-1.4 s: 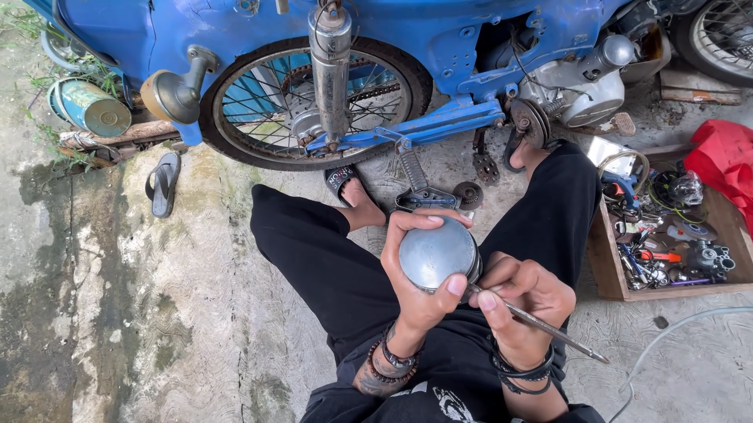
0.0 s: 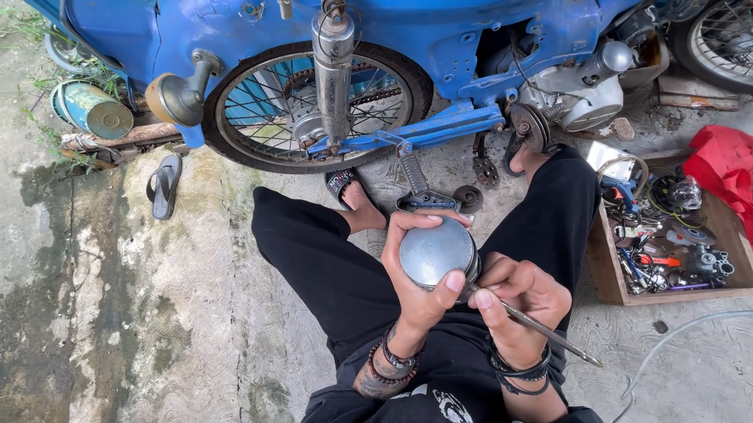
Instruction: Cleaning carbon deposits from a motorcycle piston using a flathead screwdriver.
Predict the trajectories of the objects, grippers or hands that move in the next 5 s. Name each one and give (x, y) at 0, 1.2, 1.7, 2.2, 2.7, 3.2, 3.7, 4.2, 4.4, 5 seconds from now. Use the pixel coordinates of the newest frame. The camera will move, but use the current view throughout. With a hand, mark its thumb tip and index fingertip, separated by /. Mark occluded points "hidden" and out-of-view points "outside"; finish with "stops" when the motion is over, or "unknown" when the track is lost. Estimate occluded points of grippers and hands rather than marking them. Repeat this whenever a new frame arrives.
silver metal piston: (439, 254) (438, 264) (444, 286) (438, 276) (440, 272) stops
thin metal flathead screwdriver: (537, 327) (525, 357) (533, 368) (532, 355) stops
left hand: (465, 272)/(437, 226) (457, 293)/(422, 233) (470, 330)/(426, 257) (466, 308)/(426, 247) (468, 300)/(427, 247) (464, 297)/(424, 245) stops
right hand: (477, 295)/(501, 305) (480, 320)/(501, 326) (499, 347)/(522, 344) (489, 323)/(510, 331) (489, 317)/(514, 329) (486, 318)/(513, 329) (481, 320)/(511, 332) stops

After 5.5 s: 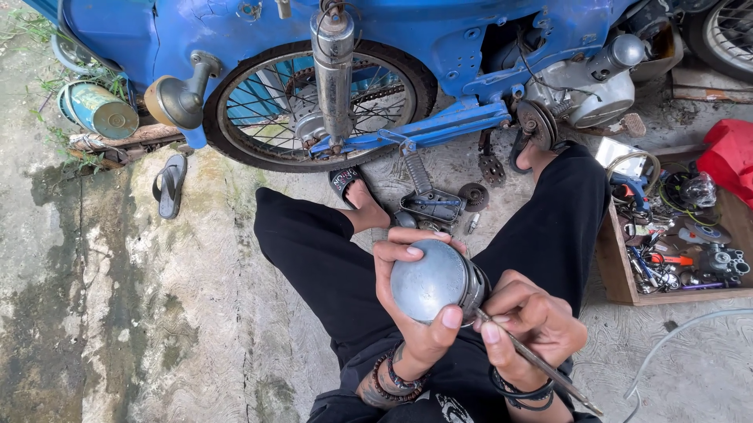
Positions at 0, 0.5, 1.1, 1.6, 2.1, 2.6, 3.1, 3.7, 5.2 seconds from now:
silver metal piston: (438, 282) (436, 286) (439, 287) (439, 281) (441, 282) (439, 282) (437, 280) (437, 273) (460, 254)
thin metal flathead screwdriver: (539, 362) (538, 369) (542, 368) (542, 361) (542, 359) (543, 367) (539, 366) (537, 360) (566, 353)
left hand: (459, 305)/(420, 254) (456, 310)/(417, 258) (460, 313)/(418, 259) (462, 306)/(421, 254) (461, 311)/(422, 255) (459, 310)/(419, 255) (455, 303)/(416, 252) (455, 293)/(418, 245) (441, 267)/(442, 184)
right hand: (485, 325)/(513, 339) (479, 333)/(515, 347) (482, 332)/(518, 346) (487, 329)/(518, 341) (489, 327)/(513, 336) (480, 332)/(516, 347) (475, 328)/(510, 345) (477, 325)/(509, 338) (529, 334)/(539, 328)

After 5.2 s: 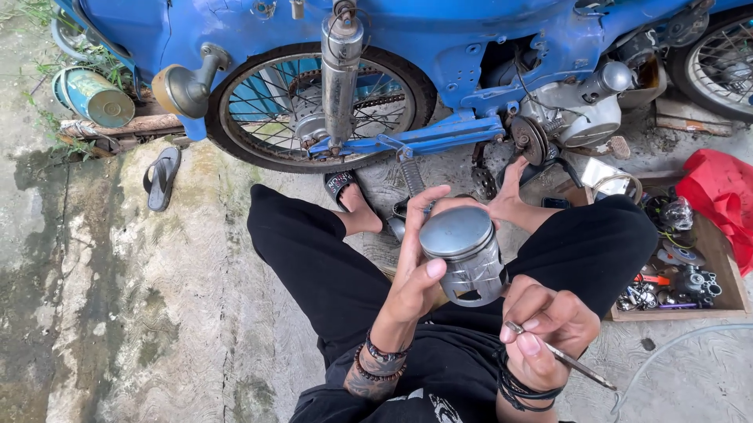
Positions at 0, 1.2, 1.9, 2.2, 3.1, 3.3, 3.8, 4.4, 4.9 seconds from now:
silver metal piston: (462, 255) (450, 269) (450, 276) (449, 280) (444, 284) (447, 281) (452, 284) (453, 289) (459, 296)
thin metal flathead screwdriver: (561, 356) (542, 353) (541, 357) (540, 360) (541, 354) (546, 344) (552, 340) (551, 346) (549, 336)
left hand: (444, 266)/(448, 187) (462, 302)/(443, 237) (468, 315)/(439, 255) (468, 315)/(434, 258) (470, 317)/(427, 274) (472, 312)/(433, 269) (478, 320)/(439, 274) (485, 328)/(441, 289) (498, 335)/(454, 298)
right hand: (526, 336)/(535, 331) (504, 316)/(521, 321) (496, 314)/(515, 328) (492, 319)/(512, 334) (489, 320)/(514, 335) (497, 313)/(515, 324) (506, 302)/(525, 311) (507, 309)/(524, 321) (514, 298)/(524, 311)

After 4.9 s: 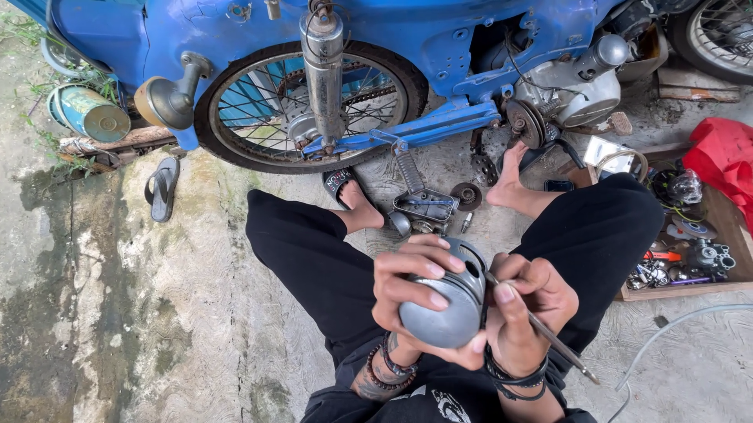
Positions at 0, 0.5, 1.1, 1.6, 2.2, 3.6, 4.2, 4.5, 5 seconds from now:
silver metal piston: (445, 294) (443, 261) (446, 228) (452, 269) (457, 279) stops
thin metal flathead screwdriver: (542, 328) (566, 334) (507, 346) (539, 366) (545, 362) (542, 367) stops
left hand: (486, 331)/(439, 296) (406, 231)/(435, 193) (423, 266)/(424, 168) (432, 291)/(465, 212) (440, 306)/(473, 222) (443, 300)/(484, 233) (444, 298)/(482, 231) (443, 294)/(483, 230) (444, 305)/(482, 237)
right hand: (505, 291)/(516, 304) (530, 297)/(545, 298) (465, 311)/(488, 315) (485, 336)/(501, 327) (489, 327)/(506, 329) (481, 333)/(515, 346) (481, 324)/(515, 343) (480, 325)/(514, 344) (479, 332)/(513, 348)

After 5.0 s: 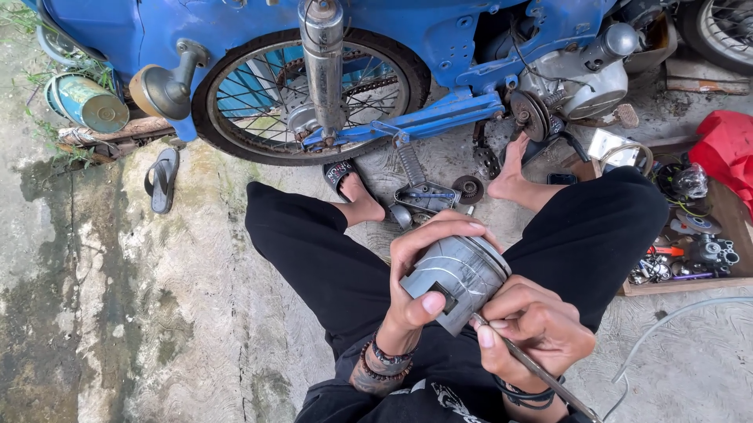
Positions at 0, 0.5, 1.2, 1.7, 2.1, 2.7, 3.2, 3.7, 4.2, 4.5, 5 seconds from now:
silver metal piston: (456, 281) (456, 288) (445, 281) (440, 265) (488, 279) (454, 289) (439, 303) (432, 295) (431, 295) (432, 298) (423, 302)
thin metal flathead screwdriver: (537, 368) (540, 365) (531, 366) (566, 345) (569, 379) (552, 364) (537, 362) (528, 357) (518, 357) (518, 351) (519, 359)
left hand: (442, 303)/(483, 233) (456, 323)/(485, 243) (441, 311)/(467, 233) (481, 307)/(384, 227) (497, 335)/(438, 191) (460, 345)/(420, 276) (418, 365)/(417, 304) (408, 336)/(416, 306) (410, 338)/(418, 304) (421, 346)/(425, 313) (393, 347)/(399, 313)
right hand: (478, 329)/(513, 346) (487, 326)/(514, 338) (470, 329)/(513, 346) (530, 329)/(541, 323) (564, 377)/(578, 363) (504, 334)/(520, 332) (487, 327)/(507, 329) (479, 317)/(504, 329) (474, 314)/(498, 326) (477, 305)/(499, 319) (468, 326)/(488, 322)

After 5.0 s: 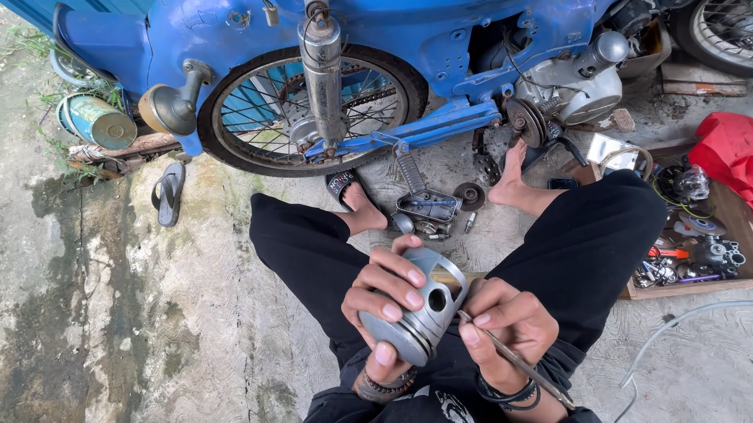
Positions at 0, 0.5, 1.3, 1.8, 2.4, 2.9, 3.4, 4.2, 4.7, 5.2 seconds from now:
silver metal piston: (419, 305) (417, 300) (416, 280) (442, 247) (426, 273) (420, 264) stops
thin metal flathead screwdriver: (516, 361) (512, 356) (511, 353) (525, 335) (524, 354) (516, 355) stops
left hand: (391, 350)/(396, 317) (391, 341)/(394, 307) (396, 310)/(389, 273) (444, 295)/(406, 209) (442, 307)/(412, 227) (435, 291)/(402, 222) (431, 292)/(400, 219) stops
right hand: (465, 329)/(485, 325) (466, 324)/(485, 327) (459, 319)/(490, 328) (476, 296)/(499, 302) (470, 315)/(498, 328) (458, 310)/(492, 327) (467, 310)/(490, 319) (463, 310)/(485, 318) (461, 309)/(490, 325) (464, 312)/(491, 329)

